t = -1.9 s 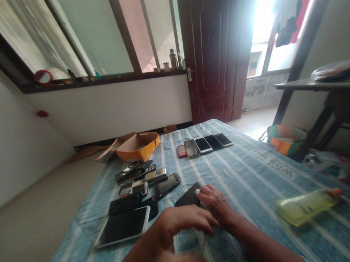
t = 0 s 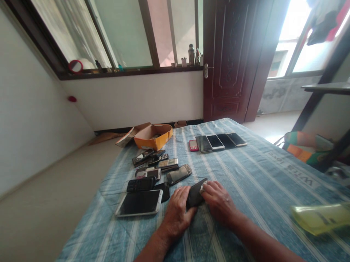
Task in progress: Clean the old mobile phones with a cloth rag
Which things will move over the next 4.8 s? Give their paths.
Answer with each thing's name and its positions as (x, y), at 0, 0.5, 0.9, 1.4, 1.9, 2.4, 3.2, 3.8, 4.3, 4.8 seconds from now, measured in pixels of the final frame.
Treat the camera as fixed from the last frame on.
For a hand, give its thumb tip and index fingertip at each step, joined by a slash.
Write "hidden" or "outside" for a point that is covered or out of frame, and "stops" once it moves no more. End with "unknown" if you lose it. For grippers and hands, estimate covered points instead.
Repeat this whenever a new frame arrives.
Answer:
black smartphone: (197, 194) (198, 192) (197, 192) (199, 193) (197, 192) (202, 186) (196, 194) (195, 196) (199, 196) (201, 193)
white cloth rag: (203, 187) (198, 193) (198, 191) (208, 182) (198, 189) (192, 191) (197, 187) (192, 190) (200, 185) (209, 181)
right hand: (203, 195)/(202, 199) (198, 204)/(195, 205) (200, 202)/(194, 201) (211, 189)/(205, 190) (203, 197)/(197, 197) (195, 201)/(190, 200) (200, 194)/(196, 196) (198, 195)/(191, 195) (204, 187)/(199, 189) (211, 182)/(205, 182)

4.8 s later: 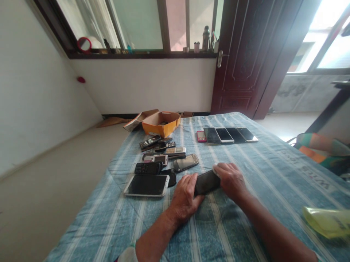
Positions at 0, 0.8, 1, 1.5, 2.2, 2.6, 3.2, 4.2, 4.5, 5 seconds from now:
black smartphone: (207, 182) (204, 185) (202, 186) (207, 177) (207, 182) (205, 183) (204, 184) (201, 186) (205, 185) (201, 187)
white cloth rag: (215, 172) (204, 175) (201, 178) (207, 174) (213, 170) (206, 175) (204, 175) (199, 178) (204, 175) (199, 180)
right hand: (218, 172)/(211, 172) (208, 179)/(203, 179) (205, 182)/(203, 185) (200, 186)/(198, 189) (217, 173)/(209, 172) (209, 179)/(207, 182) (209, 179)/(206, 180) (202, 185)/(197, 182) (209, 179)/(205, 180) (203, 186)/(199, 186)

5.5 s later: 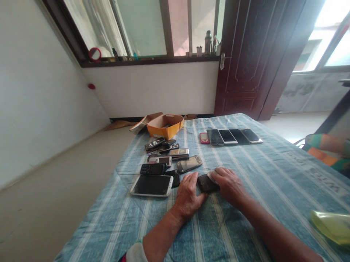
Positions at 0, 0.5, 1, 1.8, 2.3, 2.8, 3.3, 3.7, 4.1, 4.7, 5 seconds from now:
black smartphone: (209, 182) (216, 171) (212, 170) (214, 171) (214, 170) (215, 169) (214, 172) (216, 171) (216, 166) stops
white cloth rag: (211, 175) (209, 175) (211, 171) (216, 170) (211, 174) (206, 176) (221, 169) (228, 167) (207, 175) (211, 178) (214, 179)
left hand: (203, 194)/(201, 174) (208, 185)/(207, 171) (209, 186)/(208, 174) (208, 185)/(208, 170) (207, 185)/(207, 170) (208, 184)/(207, 170) (208, 185)/(208, 170) (208, 186)/(208, 169) (210, 181)/(207, 167) (204, 174)/(207, 170) (209, 178)/(211, 174)
right hand: (217, 179)/(210, 178) (215, 185)/(208, 181) (216, 178)/(210, 180) (221, 174)/(217, 179) (214, 179)/(212, 183) (212, 181)/(209, 185) (227, 172)/(220, 172) (235, 169)/(229, 166) (215, 178)/(207, 172) (213, 178)/(211, 167) (214, 174)/(214, 166)

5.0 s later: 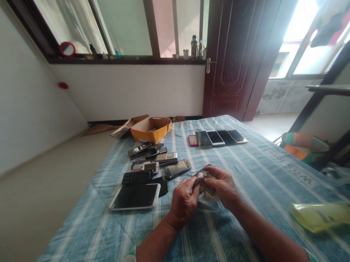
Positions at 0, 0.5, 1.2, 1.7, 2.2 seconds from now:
left hand: (199, 183)/(200, 179) (200, 189)/(203, 179) (193, 179)/(197, 178) (200, 188)/(206, 189) (204, 182)/(206, 189)
right hand: (203, 180)/(203, 171) (203, 179)/(203, 175) (206, 180)/(200, 177) (200, 182)/(199, 179) (203, 178)/(205, 182)

